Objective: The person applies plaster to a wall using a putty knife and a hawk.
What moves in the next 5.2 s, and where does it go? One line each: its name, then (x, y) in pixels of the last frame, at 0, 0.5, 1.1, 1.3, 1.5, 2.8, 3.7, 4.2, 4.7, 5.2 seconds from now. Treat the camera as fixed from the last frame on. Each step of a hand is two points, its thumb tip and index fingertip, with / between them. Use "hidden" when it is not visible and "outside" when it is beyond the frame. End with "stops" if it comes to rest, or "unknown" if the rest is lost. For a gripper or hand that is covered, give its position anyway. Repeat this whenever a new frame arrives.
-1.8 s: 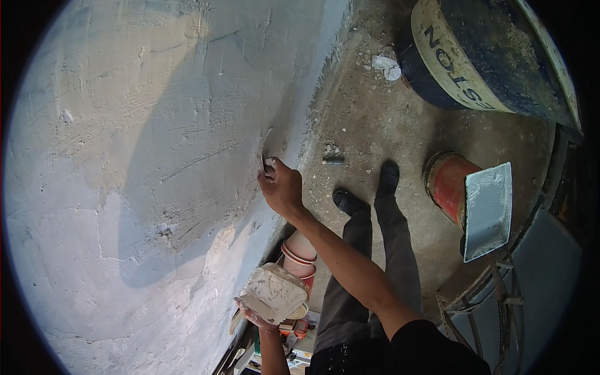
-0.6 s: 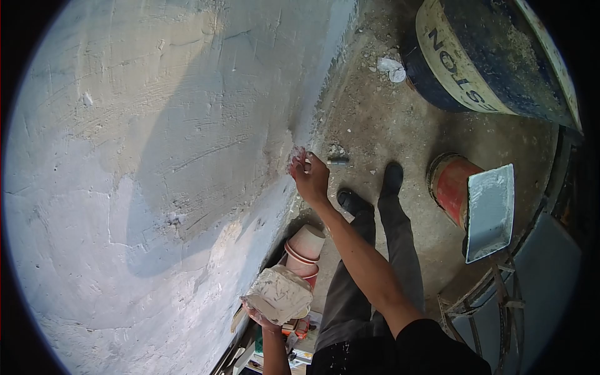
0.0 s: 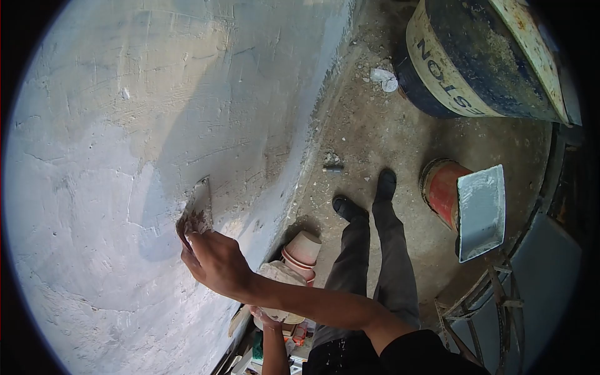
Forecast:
red-handled putty knife: (198, 208) (325, 301) hidden hidden hidden hidden hidden hidden hidden hidden
rectangular plaster-coated tray: (279, 286) (287, 290) (372, 330) (433, 312) (463, 311) (508, 329) (515, 306) (516, 323) (522, 318) (512, 319)
left hand: (244, 301)/(256, 282) (244, 297)/(267, 275) (282, 343)/(342, 302) (327, 333)/(388, 282) (359, 338)/(423, 283) outside/(503, 289) (463, 334)/(512, 271) (476, 348)/(524, 281) (466, 355)/(519, 281) (468, 347)/(519, 273)
right hand: (185, 251)/(189, 240) (372, 310)/(366, 281) unknown

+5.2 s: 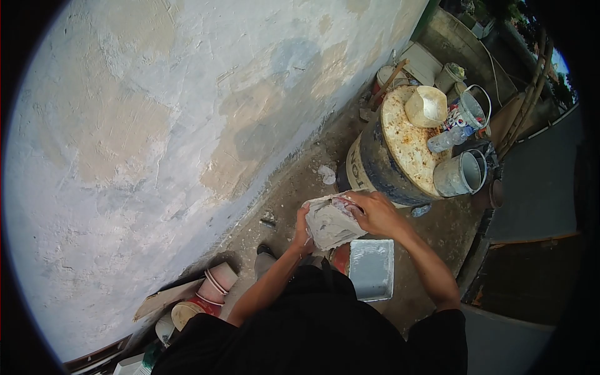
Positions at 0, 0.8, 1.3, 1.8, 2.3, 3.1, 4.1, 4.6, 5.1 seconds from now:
red-handled putty knife: (341, 214) (373, 197) (369, 209) (342, 221) (325, 225) (313, 221) (275, 193) (269, 68) (220, 45)
rectangular plaster-coated tray: (334, 221) (329, 207) (330, 208) (323, 205) (312, 200) (300, 203) (253, 204) (230, 191) (222, 186)
left hand: (306, 205)/(330, 201) (294, 208)/(313, 194) (299, 210)/(315, 189) (294, 209)/(308, 190) (285, 210)/(295, 192) (271, 212)/(283, 195) (221, 207)/(244, 192) (194, 193)/(215, 183) (186, 192)/(207, 181)
right hand: (353, 212)/(343, 199) (385, 194)/(381, 182) (381, 199)/(381, 193) (351, 213)/(349, 204) (333, 217)/(329, 212) (319, 213)/(319, 208) (287, 192)/(288, 183) (276, 73)/(288, 68) (213, 74)/(213, 62)

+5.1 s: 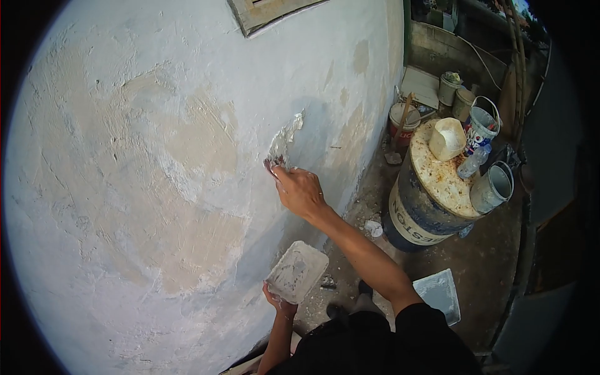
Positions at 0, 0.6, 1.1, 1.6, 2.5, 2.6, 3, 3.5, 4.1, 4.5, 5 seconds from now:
red-handled putty knife: (277, 154) (317, 126) (296, 152) (310, 148) (304, 140) (301, 144) (285, 167) (330, 179) (325, 159) (326, 157) (337, 170)
rectangular plaster-coated tray: (297, 272) (313, 248) (306, 246) (301, 252) (304, 257) (304, 257) (302, 258) (302, 266) (305, 268) (309, 265) (308, 270)
left hand: (264, 283)/(281, 269) (280, 260)/(297, 244) (274, 260)/(289, 242) (269, 266)/(286, 249) (272, 270)/(289, 253) (272, 271)/(289, 253) (269, 273)/(285, 255) (271, 282)/(286, 263) (276, 283)/(289, 267) (280, 279)/(292, 264) (277, 284)/(289, 268)
right hand: (278, 182)/(276, 171) (330, 138)/(331, 126) (298, 161)/(298, 153) (324, 160)/(326, 148) (313, 149)/(310, 138) (310, 153)/(306, 142) (296, 179)/(295, 168) (340, 187)/(341, 180) (321, 163)/(323, 161) (326, 166)/(327, 161) (341, 171)/(342, 168)

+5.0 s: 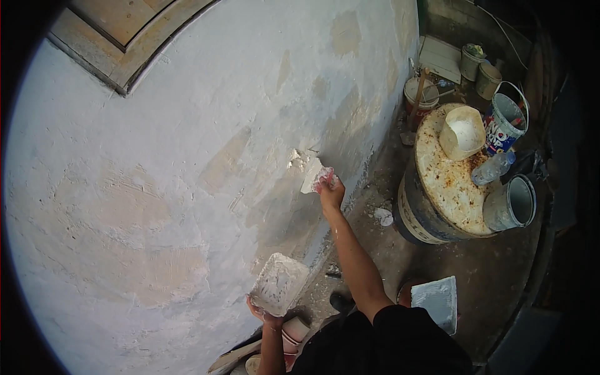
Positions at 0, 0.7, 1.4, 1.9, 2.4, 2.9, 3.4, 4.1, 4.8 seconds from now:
red-handled putty knife: (317, 176) (298, 169) (313, 186) (304, 171) (336, 169) (322, 163) (316, 170) (304, 175) (326, 165)
right hand: (320, 178)/(323, 174) (302, 170)/(303, 168) (323, 190)/(325, 184) (302, 178)/(304, 174) (338, 176)/(341, 169) (327, 170)/(326, 163) (320, 176)/(318, 171) (308, 180)/(307, 176) (328, 170)/(328, 165)

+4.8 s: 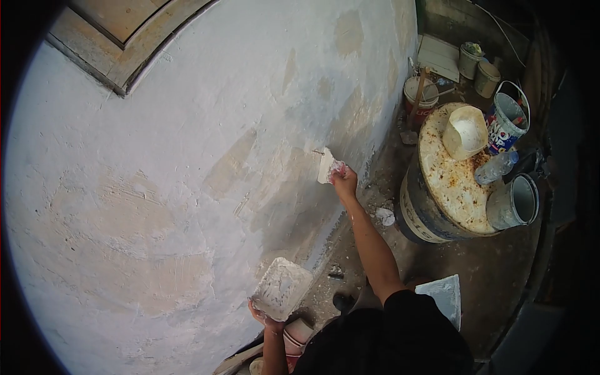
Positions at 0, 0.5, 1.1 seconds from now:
red-handled putty knife: (330, 167) (321, 171) (306, 183)
right hand: (332, 172)/(333, 167) (325, 176)/(323, 172) (312, 190)/(313, 186)

